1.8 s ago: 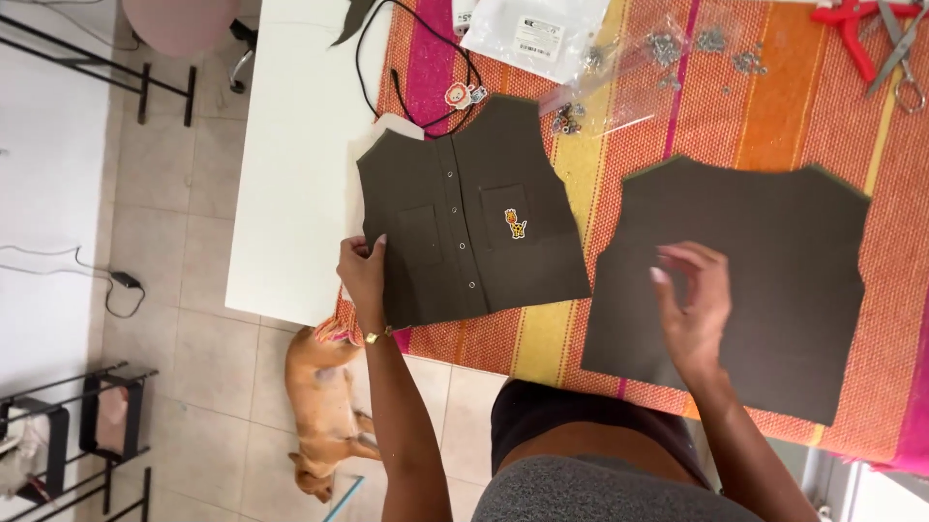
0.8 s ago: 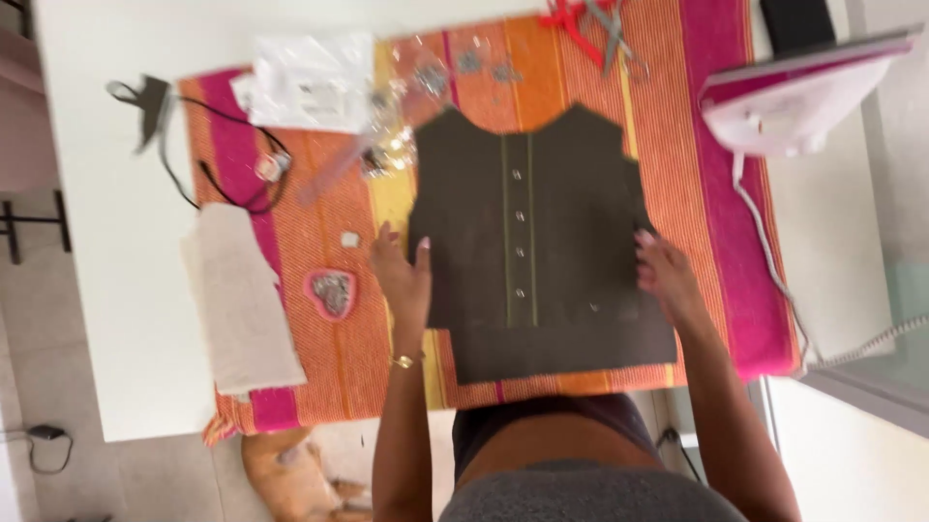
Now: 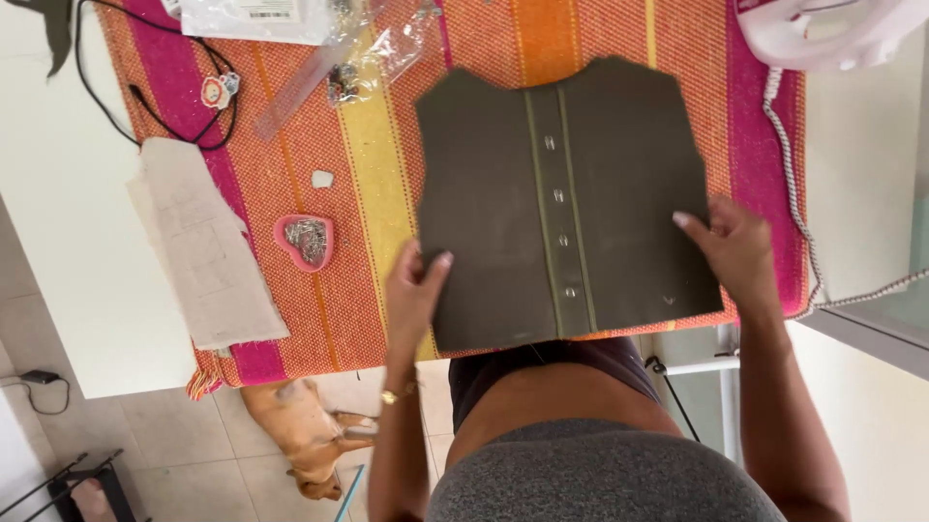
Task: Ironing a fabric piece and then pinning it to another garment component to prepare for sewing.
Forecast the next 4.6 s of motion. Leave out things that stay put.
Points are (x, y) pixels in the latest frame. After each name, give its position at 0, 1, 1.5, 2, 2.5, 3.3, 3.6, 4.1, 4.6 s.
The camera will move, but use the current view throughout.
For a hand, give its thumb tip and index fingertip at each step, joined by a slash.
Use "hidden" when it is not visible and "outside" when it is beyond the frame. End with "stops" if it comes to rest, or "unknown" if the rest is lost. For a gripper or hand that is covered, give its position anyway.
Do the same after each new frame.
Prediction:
left hand: (447, 256)/(431, 245) (461, 259)/(435, 241) (457, 225)/(437, 218) (440, 206)/(439, 208) (441, 209)/(432, 202) (451, 241)/(425, 223) (453, 241)/(428, 225) (452, 240)/(442, 214) (449, 234)/(436, 211)
right hand: (681, 217)/(729, 239) (698, 343)/(698, 372) (665, 215)/(691, 196) (660, 199)/(677, 200) (666, 195)/(682, 200) (671, 194)/(684, 200) (671, 193)/(680, 208) (676, 197)/(694, 198) (664, 192)/(677, 198)

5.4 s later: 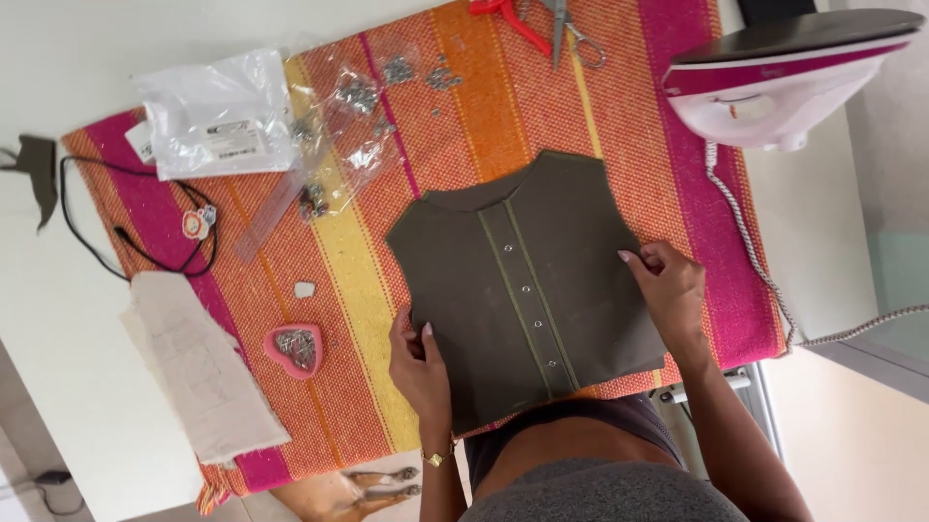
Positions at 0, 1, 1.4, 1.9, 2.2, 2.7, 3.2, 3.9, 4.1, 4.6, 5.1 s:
olive vest front panel with snaps: (527, 293) (510, 292) (511, 290) (510, 289) (507, 286) (505, 287) (514, 288) (510, 287) (509, 289) (524, 279) (500, 294)
plain olive vest back panel: (482, 197) (482, 197) (482, 197) (482, 197) (482, 197) (482, 197) (505, 180) (502, 178) (502, 181) (500, 192) (470, 198)
pink heart-shaped pin dish: (295, 349) (295, 349) (295, 349) (295, 349) (295, 349) (295, 349) (295, 349) (295, 349) (295, 349) (301, 356) (347, 216)
left hand: (424, 327)/(404, 309) (437, 260)/(438, 252) (406, 244)/(397, 230) (412, 241)/(415, 269) (413, 237)/(415, 265) (419, 233)/(385, 234) (417, 232)/(421, 235) (416, 234)/(415, 232) (419, 229)/(415, 227) (434, 224)/(432, 221) (409, 232)/(408, 239)
right hand: (623, 257)/(644, 266) (502, 232)/(506, 188) (478, 222)/(482, 184) (439, 214)/(450, 212) (431, 208)/(442, 210) (432, 207)/(443, 213) (433, 216)/(447, 215) (434, 210)/(446, 211) (425, 208)/(434, 195) (331, 372)/(257, 345) (356, 226)/(326, 207)

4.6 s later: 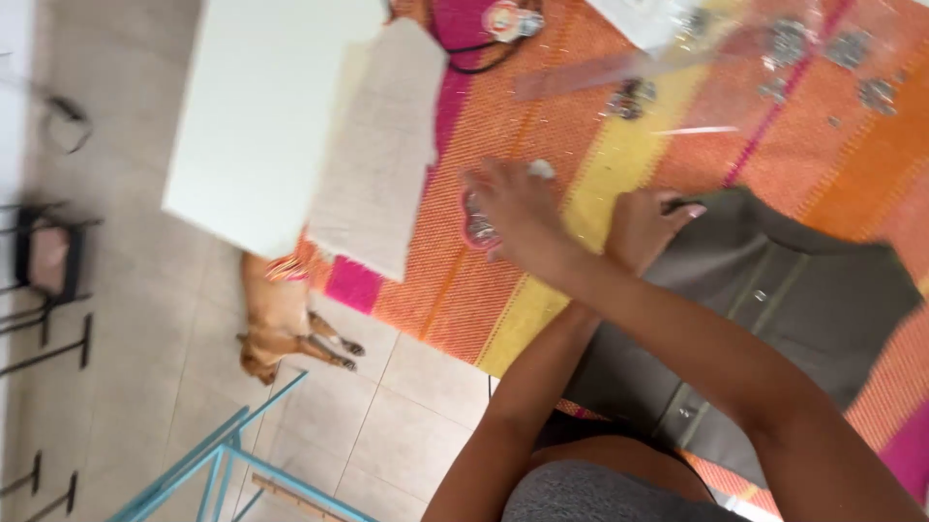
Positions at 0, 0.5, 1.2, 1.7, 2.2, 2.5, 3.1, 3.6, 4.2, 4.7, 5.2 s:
plain olive vest back panel: (806, 238) (866, 204) (865, 138) (848, 137) (890, 163) (911, 203) (905, 205) (896, 196) (900, 193) (920, 192) outside
pink heart-shaped pin dish: (482, 220) (664, 140) (868, 139) stops
silver straight pin: hidden hidden hidden hidden hidden hidden hidden hidden (891, 132) (836, 184) (712, 214)
right hand: (494, 256)/(465, 180) (672, 157)/(663, 115) (730, 222)/(763, 212) (744, 210)/(755, 227) (769, 204)/(786, 212) (867, 144)/(880, 145) (842, 153)/(857, 154) (864, 146)/(897, 128) (899, 134)/(898, 137) (841, 185)/(850, 192) (719, 221)/(726, 217)

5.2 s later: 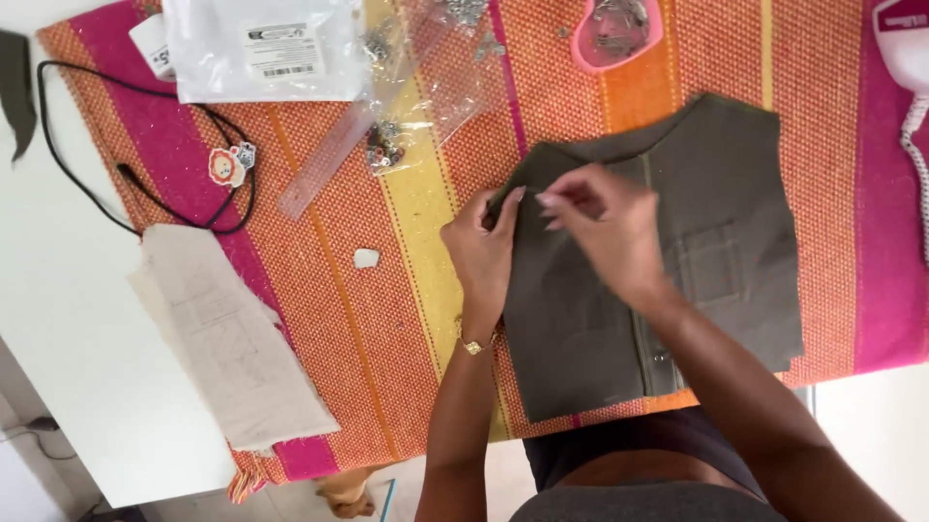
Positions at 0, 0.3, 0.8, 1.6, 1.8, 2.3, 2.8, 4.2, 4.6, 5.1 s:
silver straight pin: (534, 197) (523, 235) (521, 256) (512, 219) (511, 220) (511, 227) (505, 223) hidden hidden hidden
left hand: (520, 189)/(512, 194) (514, 194)/(510, 198) (507, 199)/(504, 196) (506, 199)/(505, 193) (509, 198)/(507, 190) (511, 200)/(508, 191) (493, 202)/(487, 183) (525, 183)/(522, 175) stops
right hand: (546, 198)/(547, 191) (527, 238)/(534, 234) (526, 255)/(534, 251) (524, 228)/(527, 230) (523, 227)/(526, 229) (522, 231)/(520, 227) (518, 224)/(523, 227) (611, 41)/(605, 29) (613, 37)/(614, 30) (609, 35)/(612, 34)

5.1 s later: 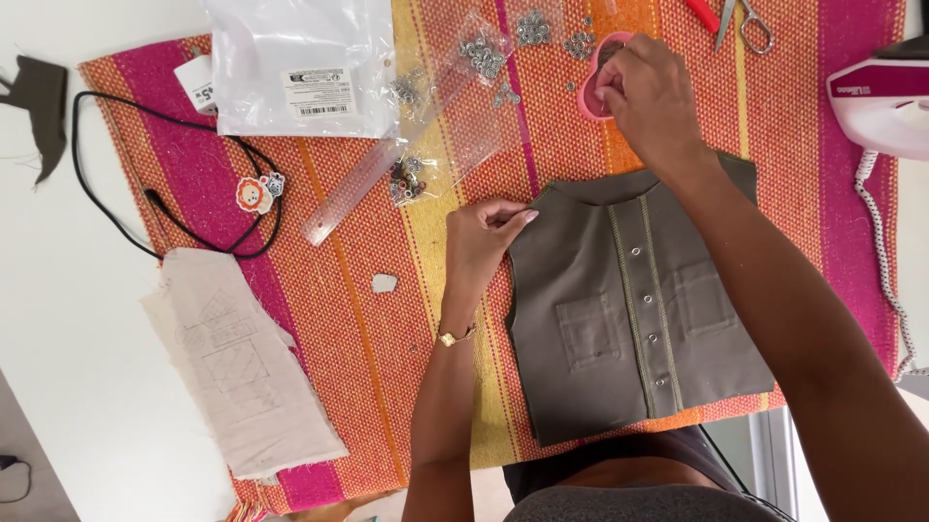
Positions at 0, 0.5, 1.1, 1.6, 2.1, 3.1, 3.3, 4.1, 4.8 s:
plain olive vest back panel: (610, 188) (607, 190) (571, 189) (616, 186) (619, 186) (621, 187) (642, 176) (613, 188) (610, 191)
left hand: (534, 215)/(533, 208) (535, 216)/(531, 207) (533, 214)/(529, 203) (533, 210)/(531, 202) (537, 213)/(535, 207) (524, 204)/(523, 192) (538, 201)/(533, 194) (546, 207)/(543, 204) (551, 206)/(544, 191)
right hand: (606, 88)/(610, 88) (609, 93)/(604, 82) (589, 177)/(593, 180) (548, 240)/(548, 243) (544, 237)/(541, 236) (538, 241)/(547, 236) (581, 208)/(576, 205) (611, 91)/(623, 79) (604, 82)/(617, 79)

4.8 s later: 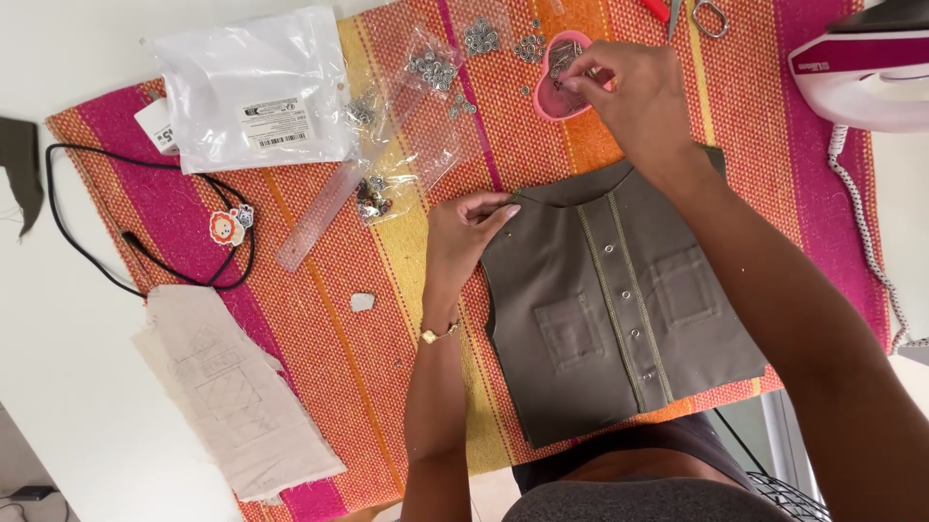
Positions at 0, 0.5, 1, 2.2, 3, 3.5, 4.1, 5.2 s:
olive vest front panel with snaps: (624, 297) (630, 293) (637, 291) (639, 294) (633, 297) (620, 295) (647, 333) (615, 314)
plain olive vest back panel: (578, 190) (603, 173) (609, 177) (608, 180) (585, 187) (572, 187) (517, 273) (499, 253)
silver straight pin: (560, 83) (529, 216) (530, 207) (529, 215) hidden hidden hidden hidden
left hand: (519, 210)/(513, 196) (517, 204)/(516, 194) (520, 203)/(519, 193) (521, 203)/(513, 186) (493, 228)/(485, 207) (509, 328)/(481, 309) (585, 439)/(562, 406) (522, 263)/(526, 287)
right hand: (559, 82)/(571, 78) (537, 216)/(539, 205) (545, 216)/(541, 209) (540, 215)/(556, 220) (508, 354)/(505, 296) (747, 308)/(785, 283) (761, 265)/(755, 214) (597, 213)/(605, 197)

